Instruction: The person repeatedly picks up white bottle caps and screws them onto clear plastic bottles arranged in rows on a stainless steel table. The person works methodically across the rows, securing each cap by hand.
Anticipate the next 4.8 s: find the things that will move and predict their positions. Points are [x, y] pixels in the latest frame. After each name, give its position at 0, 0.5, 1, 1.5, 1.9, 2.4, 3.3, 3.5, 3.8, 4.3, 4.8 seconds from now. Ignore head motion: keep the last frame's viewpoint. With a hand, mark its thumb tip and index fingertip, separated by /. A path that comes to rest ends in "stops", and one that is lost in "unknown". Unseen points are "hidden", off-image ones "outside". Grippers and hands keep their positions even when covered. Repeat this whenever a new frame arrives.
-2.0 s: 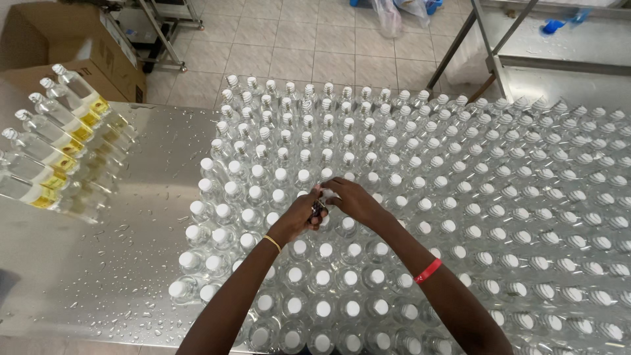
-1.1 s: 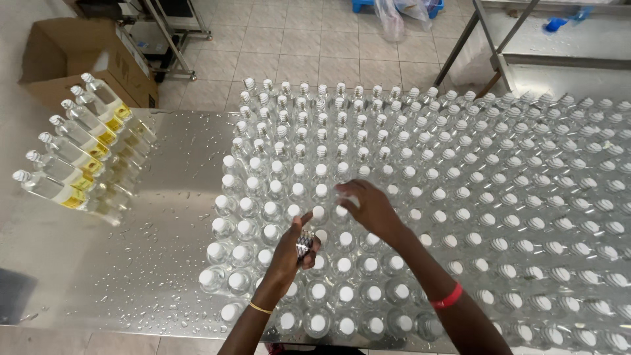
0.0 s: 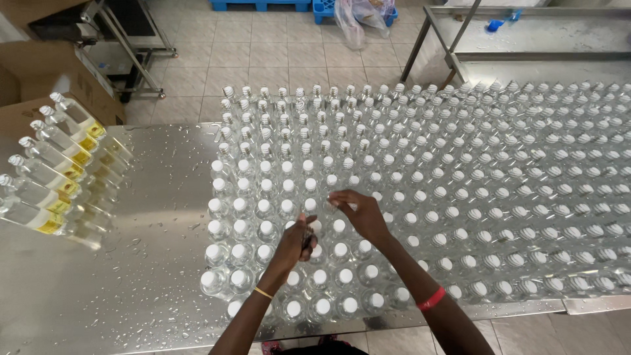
bundle of printed clear shrink sleeves: [307, 241] [324, 212] [325, 213] [324, 227] [317, 280] [307, 287] [333, 237] [332, 236] [325, 237] [323, 286] [314, 278]
clear shrink sleeve: hidden hidden hidden hidden hidden [314, 270] [343, 221] [342, 223] [343, 221] hidden hidden
left hand: [301, 215]/[317, 220] [318, 188]/[329, 198] [323, 190]/[334, 201] [321, 203]/[335, 228] [320, 255]/[324, 278] [313, 257]/[332, 279] [332, 213]/[344, 224] [333, 214]/[344, 227] [321, 207]/[330, 216] [325, 258]/[342, 249] [315, 254]/[331, 253]
right hand: [334, 202]/[329, 193] [335, 192]/[333, 187] [335, 203]/[327, 193] [325, 227]/[322, 214] [318, 272]/[319, 256] [317, 271]/[314, 258] [344, 231]/[341, 215] [342, 230]/[339, 219] [348, 229]/[339, 217] [323, 273]/[330, 274] [336, 258]/[333, 249]

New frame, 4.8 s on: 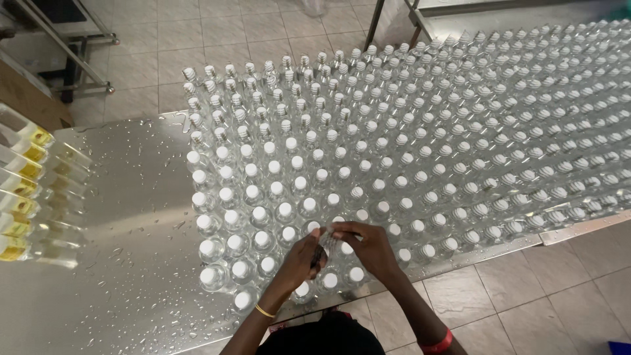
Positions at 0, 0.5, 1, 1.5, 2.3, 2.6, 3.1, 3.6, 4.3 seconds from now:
bundle of printed clear shrink sleeves: [317, 256] [327, 240] [328, 239] [317, 255] [309, 284] [330, 272] [344, 276] [339, 276] [335, 268]
clear shrink sleeve: [328, 238] [337, 221] [339, 222] hidden hidden hidden hidden hidden hidden
clear shrink sleeve: hidden hidden hidden hidden [336, 251] [344, 247] [352, 248] stops
left hand: [315, 233]/[329, 229] [325, 211]/[336, 222] [328, 214]/[336, 243] [310, 223]/[327, 219] [310, 259]/[325, 252] [326, 241]/[338, 240] [346, 247]/[352, 277] [338, 249]/[346, 245] [330, 241]/[338, 236]
right hand: [336, 233]/[331, 225] [346, 219]/[338, 212] [340, 226]/[335, 216] [323, 246]/[322, 235] [340, 255]/[340, 242] [352, 244]/[346, 236] [348, 253]/[344, 237] [352, 253]/[346, 243] [353, 261]/[347, 236]

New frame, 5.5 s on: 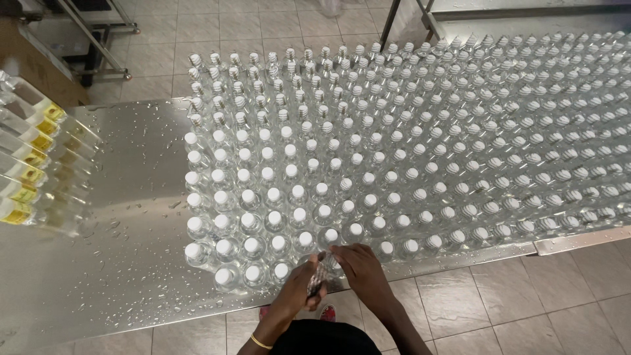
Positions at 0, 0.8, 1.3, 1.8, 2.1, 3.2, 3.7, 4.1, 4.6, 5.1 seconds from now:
bundle of printed clear shrink sleeves: [315, 284] [326, 288] [324, 292] [308, 309] [301, 307] [295, 299] [294, 302] [288, 301] [293, 290] [268, 272]
clear shrink sleeve: hidden hidden hidden hidden [308, 289] [307, 266] [308, 266] hidden hidden hidden
clear shrink sleeve: hidden hidden hidden hidden hidden hidden hidden hidden [298, 270] [289, 246]
left hand: [315, 257]/[324, 282] [331, 273]/[330, 253] [322, 268]/[332, 254] [307, 280]/[331, 279] [300, 282]/[321, 291] [292, 272]/[305, 258] [290, 276]/[298, 258] [283, 271]/[294, 249] [290, 266]/[312, 265] [264, 248]/[283, 240]
right hand: [337, 258]/[331, 248] [341, 267]/[336, 255] [337, 270]/[333, 255] [311, 297]/[308, 278] [305, 300]/[306, 283] [313, 273]/[308, 254] [304, 275]/[303, 262] [296, 290]/[294, 272] [297, 275]/[295, 263] [295, 247]/[294, 239]

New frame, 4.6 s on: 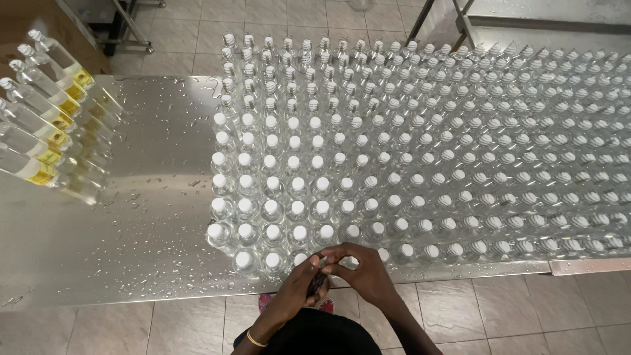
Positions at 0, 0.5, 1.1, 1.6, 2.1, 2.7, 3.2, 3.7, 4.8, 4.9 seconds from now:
bundle of printed clear shrink sleeves: [317, 282] [292, 261] [311, 250] [321, 253] [321, 242] [312, 233] [304, 225] [304, 219] [310, 219] [312, 218]
clear shrink sleeve: [323, 262] [315, 237] [323, 229] [328, 230] hidden hidden hidden hidden hidden hidden
clear shrink sleeve: hidden hidden hidden hidden hidden [320, 210] [312, 203] [313, 199] [324, 199] hidden
left hand: [317, 258]/[336, 259] [291, 237]/[308, 231] [311, 226]/[325, 224] [320, 226]/[326, 258] [313, 214]/[319, 210] [310, 208]/[327, 206] [302, 197]/[326, 209] [297, 195]/[312, 194] [304, 192]/[313, 188] [306, 188]/[314, 184]
right hand: [323, 267]/[321, 255] [322, 240]/[320, 231] [334, 229]/[327, 220] [330, 237]/[325, 223] [332, 230]/[326, 219] [326, 213]/[321, 202] [317, 207]/[310, 195] [321, 199]/[314, 193] [324, 205]/[318, 190] [318, 204]/[315, 195]

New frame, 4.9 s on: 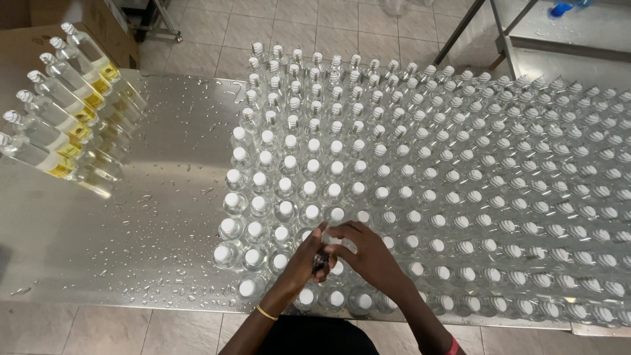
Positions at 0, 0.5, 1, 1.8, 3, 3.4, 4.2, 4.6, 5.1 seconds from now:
bundle of printed clear shrink sleeves: [320, 260] [319, 258] [325, 234] [319, 227] [322, 201] [326, 206] [326, 192] [323, 179] [324, 175]
clear shrink sleeve: hidden [331, 233] [334, 213] [339, 214] hidden hidden hidden hidden hidden
clear shrink sleeve: hidden hidden hidden hidden hidden hidden [329, 175] [330, 166] [332, 158]
left hand: [317, 231]/[327, 220] [321, 232]/[337, 227] [321, 206]/[338, 217] [317, 198]/[329, 211] [316, 178]/[333, 187] [327, 174]/[339, 212] [322, 162]/[342, 170] [320, 155]/[338, 171] [316, 154]/[334, 165]
right hand: [328, 248]/[327, 234] [338, 233]/[338, 221] [341, 211]/[333, 204] [337, 218]/[334, 202] [338, 184]/[332, 179] [334, 193]/[334, 178] [332, 186]/[330, 170] [334, 171]/[328, 158] [339, 156]/[330, 149]

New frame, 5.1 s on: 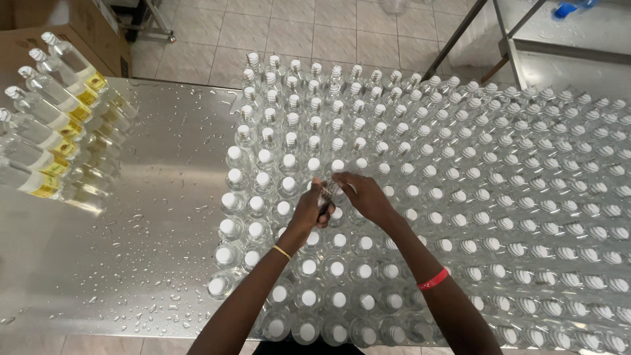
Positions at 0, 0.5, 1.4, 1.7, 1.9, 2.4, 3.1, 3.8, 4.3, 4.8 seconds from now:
bundle of printed clear shrink sleeves: [324, 201] [328, 209] [322, 201] [323, 200] [319, 198] [317, 200] [316, 177] [329, 180] [324, 177] [261, 257]
clear shrink sleeve: hidden hidden hidden hidden hidden [324, 184] [336, 153] [339, 163] stops
left hand: [316, 180]/[335, 189] [335, 178]/[337, 203] [323, 174]/[339, 196] [326, 173]/[339, 188] [318, 169]/[334, 183] [315, 171]/[333, 181] [317, 150]/[327, 158] [330, 153]/[339, 172] [326, 150]/[333, 167] [242, 226]/[274, 220]
right hand: [340, 182]/[331, 174] [337, 193]/[336, 178] [340, 199]/[333, 183] [336, 197]/[334, 185] [338, 194]/[333, 183] [324, 196]/[323, 176] [341, 154]/[336, 144] [340, 167]/[337, 152] [339, 174]/[335, 159] [341, 175]/[334, 163]

